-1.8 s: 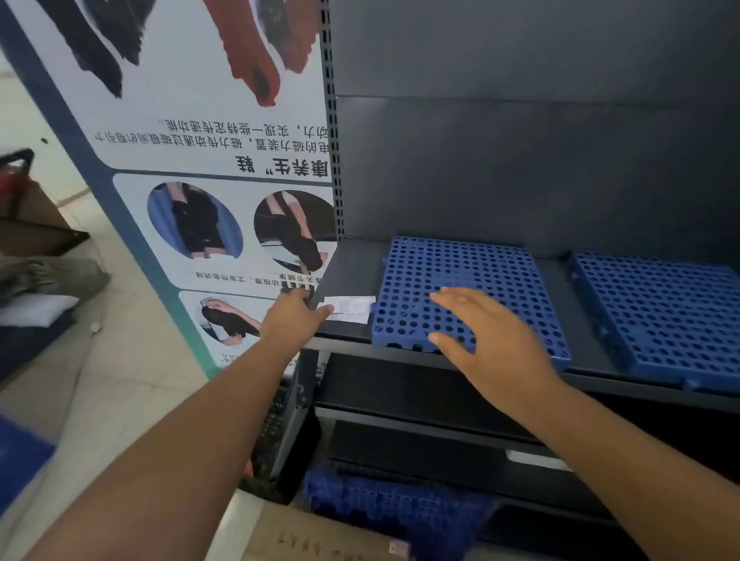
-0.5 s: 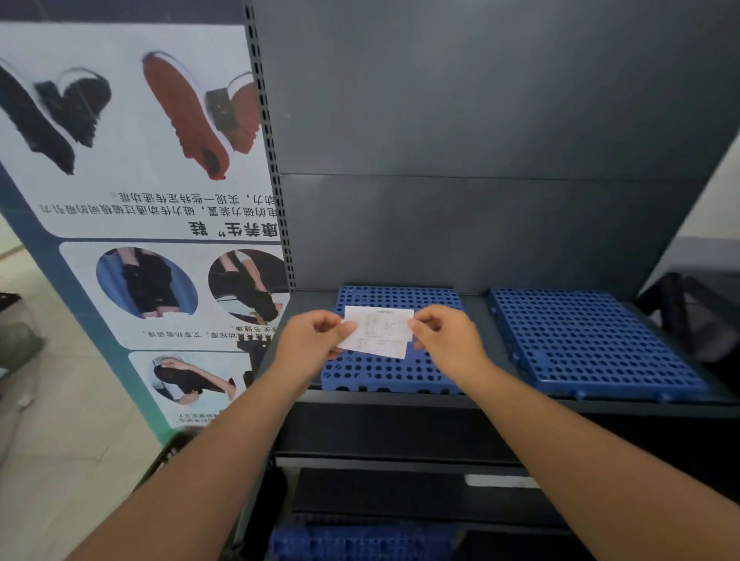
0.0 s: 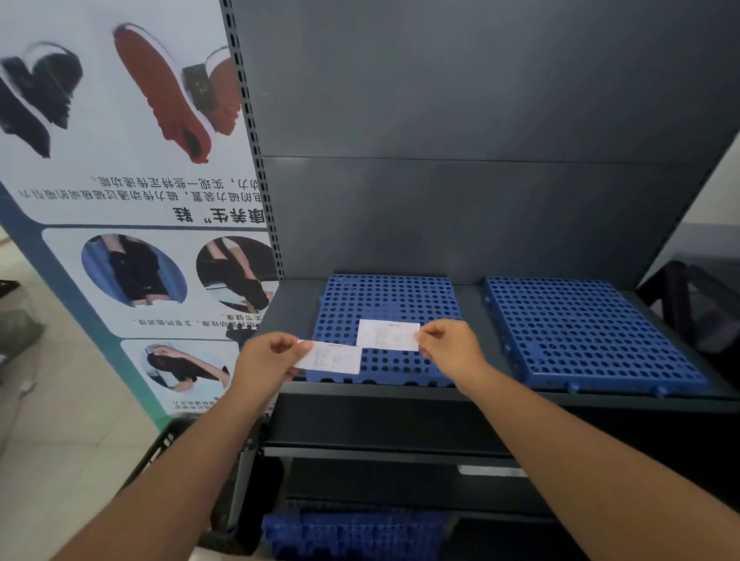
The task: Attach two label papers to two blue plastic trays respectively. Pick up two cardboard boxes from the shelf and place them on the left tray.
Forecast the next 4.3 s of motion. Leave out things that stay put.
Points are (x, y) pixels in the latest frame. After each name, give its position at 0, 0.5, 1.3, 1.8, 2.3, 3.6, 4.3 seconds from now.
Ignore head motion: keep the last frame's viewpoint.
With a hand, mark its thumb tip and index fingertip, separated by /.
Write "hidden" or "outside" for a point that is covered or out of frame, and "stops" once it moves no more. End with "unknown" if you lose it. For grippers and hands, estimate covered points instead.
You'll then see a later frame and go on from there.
white label paper: (388, 335) (385, 362) (402, 363) stops
white label paper: (328, 357) (303, 382) (482, 322) (635, 329) (617, 362) hidden (622, 368)
left hand: (308, 342)/(304, 349) (284, 366)/(278, 372) (462, 303)/(461, 312) (604, 316)/(601, 321) (584, 362)/(579, 368) outside outside
right hand: (420, 332)/(416, 341) (415, 357)/(417, 356) (525, 329)/(524, 332) (694, 336)/(694, 341) (658, 360)/(668, 370) outside unknown

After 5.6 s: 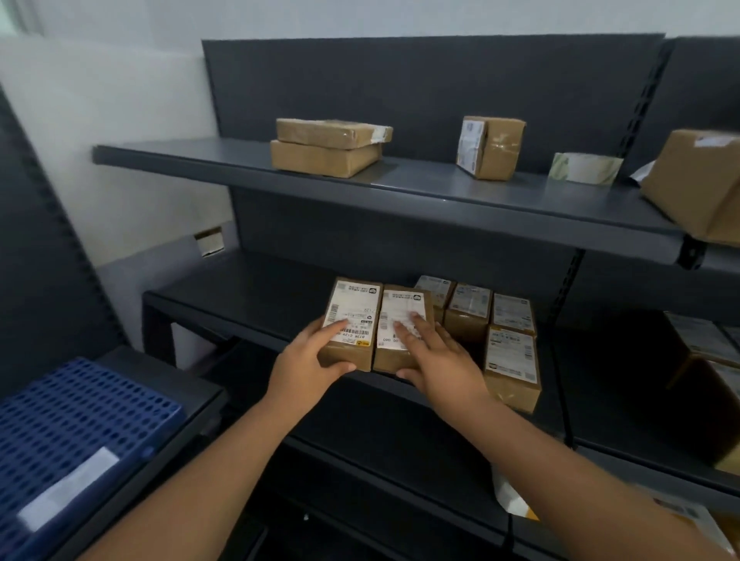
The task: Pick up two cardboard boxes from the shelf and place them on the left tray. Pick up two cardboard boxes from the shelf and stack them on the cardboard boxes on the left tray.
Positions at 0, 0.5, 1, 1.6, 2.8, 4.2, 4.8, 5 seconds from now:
small labeled cardboard box: (351, 323) (81, 381) outside hidden hidden hidden hidden hidden
small labeled cardboard box: (401, 327) (167, 358) outside outside outside stops
small labeled cardboard box: (512, 367) hidden hidden hidden hidden (526, 356) (517, 353) (512, 351)
left hand: (353, 368)/(347, 319) (110, 435)/(71, 379) outside unknown
right hand: (399, 368)/(397, 316) (180, 408)/(161, 349) outside outside outside (495, 394)/(503, 345) (492, 397)/(499, 346) (488, 392)/(493, 343)

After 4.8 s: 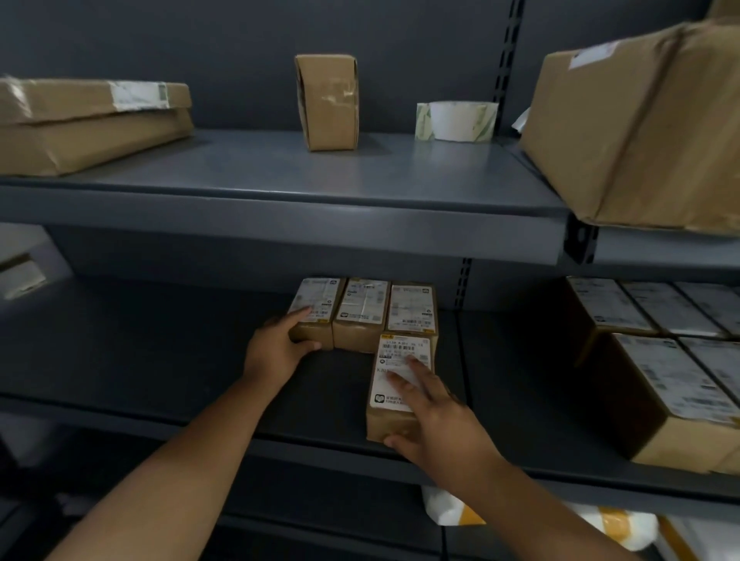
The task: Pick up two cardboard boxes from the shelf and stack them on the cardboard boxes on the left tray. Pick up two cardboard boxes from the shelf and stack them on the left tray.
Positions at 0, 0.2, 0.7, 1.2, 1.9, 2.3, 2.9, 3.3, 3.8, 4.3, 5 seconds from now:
small labeled cardboard box: (314, 309) (303, 312) (106, 383) hidden hidden hidden hidden hidden hidden hidden hidden
small labeled cardboard box: (399, 385) (391, 386) (216, 391) outside hidden hidden hidden hidden hidden hidden hidden
left hand: (320, 346)/(310, 305) (308, 351)/(297, 308) (141, 431)/(111, 372) unknown
right hand: (385, 437)/(388, 367) (378, 434)/(379, 367) (210, 457)/(208, 372) outside unknown

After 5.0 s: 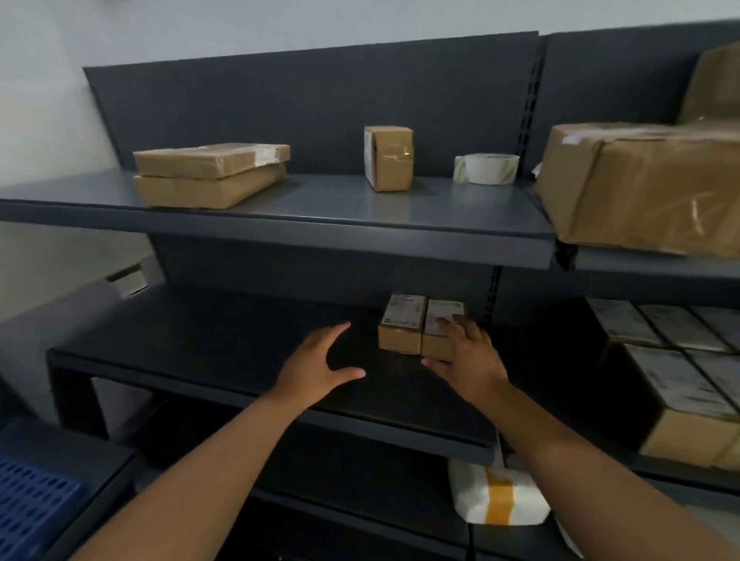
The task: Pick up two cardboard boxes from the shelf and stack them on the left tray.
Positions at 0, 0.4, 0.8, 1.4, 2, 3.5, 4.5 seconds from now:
small labeled cardboard box: (402, 322) (404, 321) (404, 322) (255, 341) outside hidden hidden
small labeled cardboard box: (443, 326) (445, 326) (445, 326) (312, 335) outside hidden hidden
left hand: (364, 371)/(349, 320) (405, 348)/(397, 305) (406, 346)/(402, 311) (264, 380)/(250, 339) outside unknown
right hand: (423, 361)/(441, 315) (444, 357)/(456, 313) (449, 353)/(453, 315) (323, 372)/(318, 324) outside unknown

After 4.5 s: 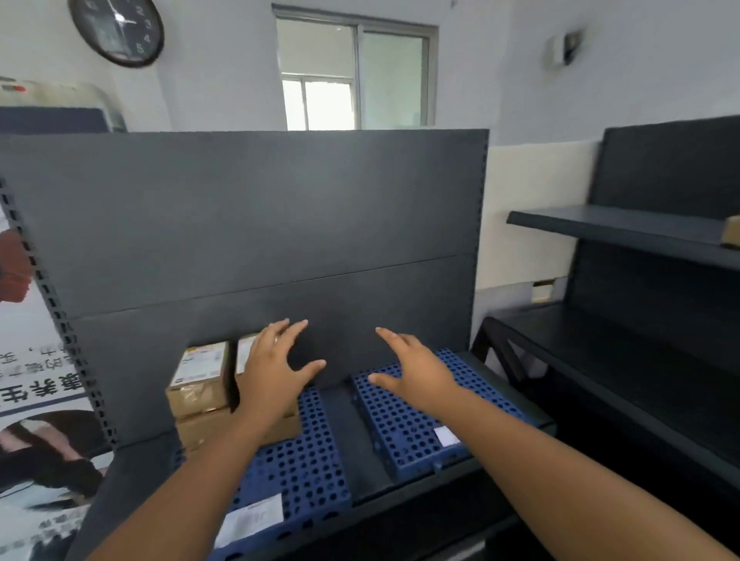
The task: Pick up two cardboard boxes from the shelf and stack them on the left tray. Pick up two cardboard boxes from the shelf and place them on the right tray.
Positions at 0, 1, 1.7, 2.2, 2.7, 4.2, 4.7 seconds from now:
labeled cardboard box: hidden hidden hidden hidden outside (414, 366) (402, 364)
labeled cardboard box: hidden hidden hidden hidden outside (473, 359) (447, 351)
left hand: (321, 361)/(303, 322) outside unknown

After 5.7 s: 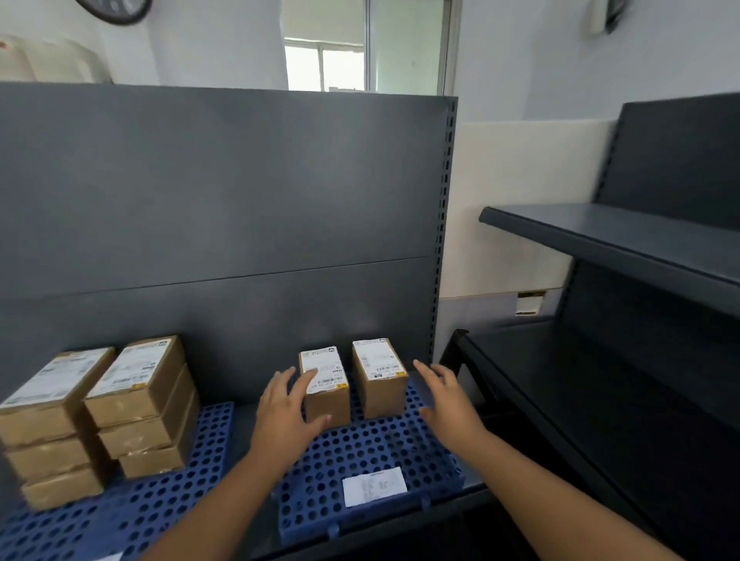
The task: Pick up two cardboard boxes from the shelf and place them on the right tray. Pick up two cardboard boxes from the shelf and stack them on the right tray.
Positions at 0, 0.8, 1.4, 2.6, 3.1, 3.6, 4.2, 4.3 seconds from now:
labeled cardboard box: hidden hidden hidden hidden hidden outside (390, 463) (369, 445)
labeled cardboard box: hidden hidden hidden hidden hidden outside (464, 464) (438, 441)
left hand: (329, 416)/(314, 370) outside/(664, 510) unknown
right hand: (423, 407)/(417, 360) outside unknown

